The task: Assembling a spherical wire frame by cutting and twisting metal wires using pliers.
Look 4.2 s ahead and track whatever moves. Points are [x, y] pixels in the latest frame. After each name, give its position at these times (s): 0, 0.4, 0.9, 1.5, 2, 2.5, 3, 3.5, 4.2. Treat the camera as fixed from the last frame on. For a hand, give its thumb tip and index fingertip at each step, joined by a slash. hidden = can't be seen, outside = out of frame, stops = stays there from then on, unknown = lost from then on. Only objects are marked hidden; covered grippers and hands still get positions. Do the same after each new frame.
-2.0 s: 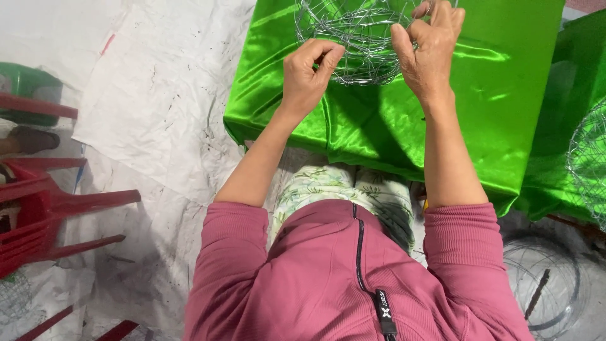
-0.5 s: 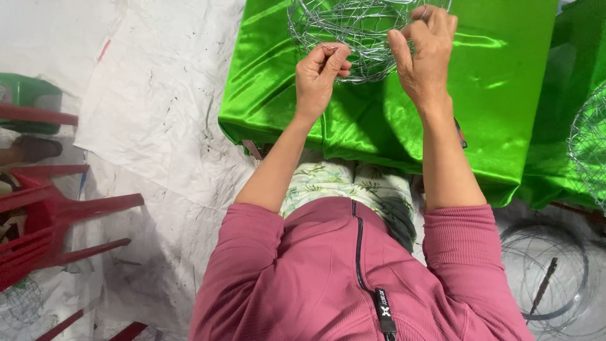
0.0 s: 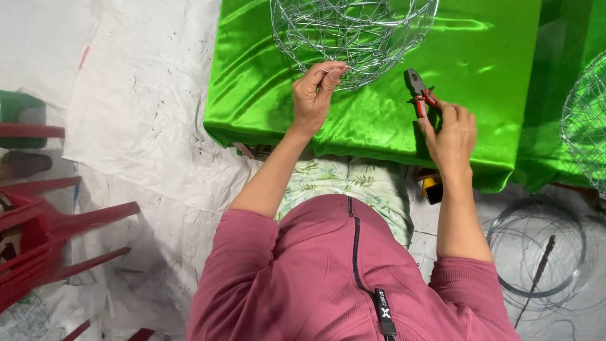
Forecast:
silver wire sphere frame: [353, 27] [354, 26] [358, 29] [355, 15] [353, 2] [342, 3] [337, 12] [322, 20] [324, 29]
red and black pliers: [423, 99] [428, 99] [422, 126] [418, 106] [411, 81] [439, 65] [426, 70] [332, 43] [429, 86]
left hand: [338, 74]/[343, 66] [346, 76]/[346, 68] [367, 80]/[360, 62] [375, 52]/[371, 36] [385, 23]/[378, 6] [358, 32]/[351, 24] [335, 48]/[332, 31] [311, 77]/[309, 73] [301, 82]/[308, 81]
right hand: [420, 122]/[441, 102] [430, 116]/[441, 117] [408, 160]/[411, 150] [405, 147]/[399, 116] [404, 123]/[398, 87] [431, 98]/[430, 75] [413, 101]/[413, 82] [332, 56]/[346, 54] [419, 104]/[437, 99]

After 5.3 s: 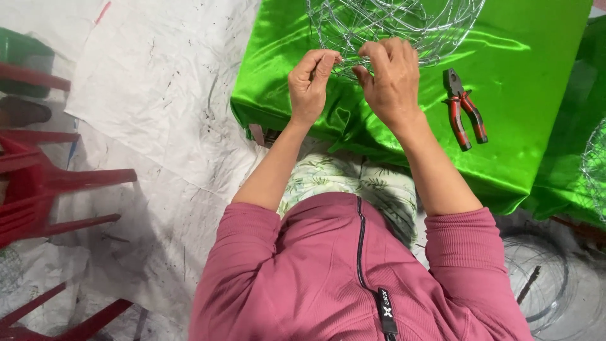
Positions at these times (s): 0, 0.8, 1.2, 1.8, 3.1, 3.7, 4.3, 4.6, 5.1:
silver wire sphere frame: [393, 19] [388, 8] [390, 7] [399, 9] [380, 10] [380, 15] [373, 17] stops
left hand: [331, 59]/[338, 55] [341, 65]/[323, 65] [338, 65]/[318, 75] [326, 65]/[316, 67] [296, 82]/[295, 85] [299, 80]/[305, 83] [307, 69]/[307, 72] [308, 74]/[313, 81] [309, 64]/[328, 63]
right hand: [358, 63]/[366, 52] [345, 67]/[347, 63] [349, 62]/[352, 70] [350, 68]/[358, 69] [354, 76]/[333, 81] [334, 80]/[348, 80] [344, 78]/[354, 87] [341, 77]/[351, 84] [385, 43]/[381, 49]

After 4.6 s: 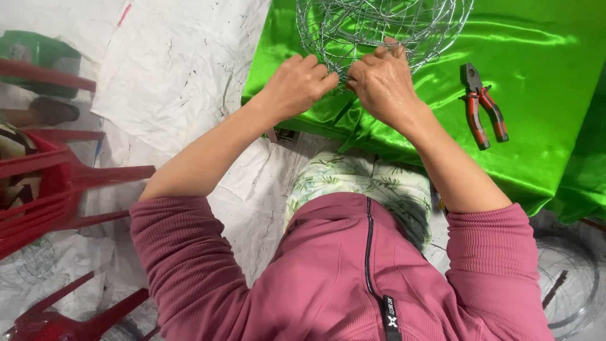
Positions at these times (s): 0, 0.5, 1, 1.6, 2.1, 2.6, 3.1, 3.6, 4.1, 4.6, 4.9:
silver wire sphere frame: [383, 19] [382, 20] [378, 18] [381, 5] [389, 8] [386, 7] [388, 5] [391, 3] outside [390, 0] [390, 3]
left hand: [316, 76]/[321, 83] [317, 66]/[336, 65] [336, 61]/[348, 58] [356, 38]/[349, 41] [369, 20]/[356, 17] [367, 18]/[357, 15] [363, 12]/[353, 11] [365, 14]/[354, 13] [368, 13]/[355, 14] [365, 26]/[358, 7] [358, 20]/[351, 7]
right hand: [350, 78]/[361, 85] [395, 43]/[390, 50] [395, 30]/[384, 24] [373, 55]/[382, 38] [377, 49]/[403, 61] [399, 54]/[413, 72] [419, 54]/[432, 71] [406, 60]/[430, 77] [421, 50]/[421, 55] [430, 60]/[427, 66] [391, 87]/[383, 60]

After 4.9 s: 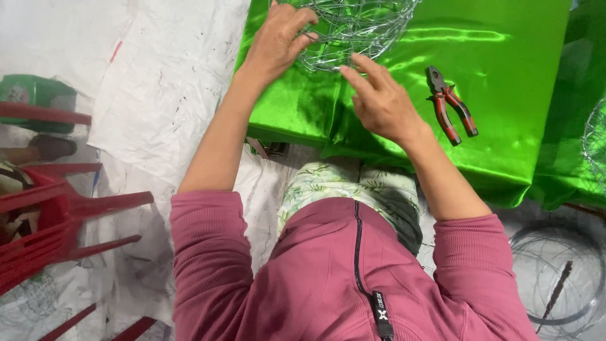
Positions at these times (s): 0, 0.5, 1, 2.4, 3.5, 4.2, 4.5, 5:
silver wire sphere frame: [346, 17] [339, 21] [336, 27] [344, 17] [352, 24] [349, 16] stops
left hand: [319, 35]/[312, 24] [303, 38]/[298, 39] [307, 52]/[302, 45] [357, 72]/[356, 63] [392, 27]/[377, 28] [393, 24]/outside [402, 17]/[387, 17] [408, 20]/[392, 26]
right hand: [358, 93]/[345, 68] [366, 62]/[365, 52] [347, 78]/[348, 71] [415, 21]/[406, 25] [392, 64]/[411, 92] [427, 47]/[425, 47] [446, 54]/[435, 32] [439, 45]/[428, 25]

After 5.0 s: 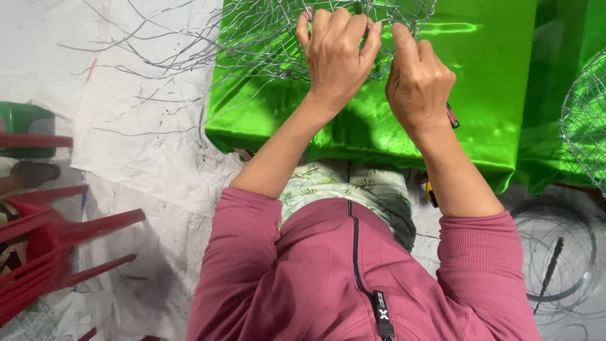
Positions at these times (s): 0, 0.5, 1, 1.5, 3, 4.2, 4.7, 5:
left hand: [377, 24]/[362, 31] [379, 25]/[364, 34] [373, 27]/[361, 35] [373, 24]/[359, 33] [374, 46]/[352, 55] [370, 61]/[352, 61] [372, 63]/[350, 64] [377, 56]/[347, 59]
right hand: [410, 46]/[398, 27] [405, 44]/[397, 27] [382, 61]/[392, 46] [387, 53]/[387, 59] [373, 77]/[372, 87] [364, 81]/[381, 52] [369, 70]/[381, 62] [369, 81]/[381, 81]

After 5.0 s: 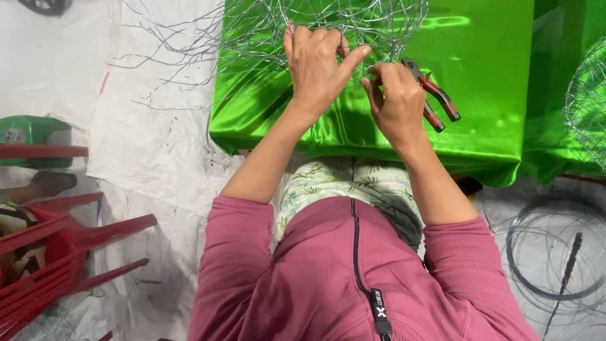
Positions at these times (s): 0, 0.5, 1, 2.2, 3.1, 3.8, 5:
silver wire sphere frame: [322, 24] [318, 21] [314, 13] [320, 5] [318, 13] [321, 15] [338, 25]
left hand: [369, 49]/[341, 55] [362, 34]/[341, 41] [360, 15]/outside [366, 8]/outside [365, 12]/outside [384, 15]/[346, 17] [356, 65]/[364, 55]
right hand: [363, 75]/[376, 74] [389, 55]/[403, 59] [410, 23]/[407, 24] outside [412, 15]/[406, 30] [383, 34]/[384, 23] [411, 31]/[407, 40]

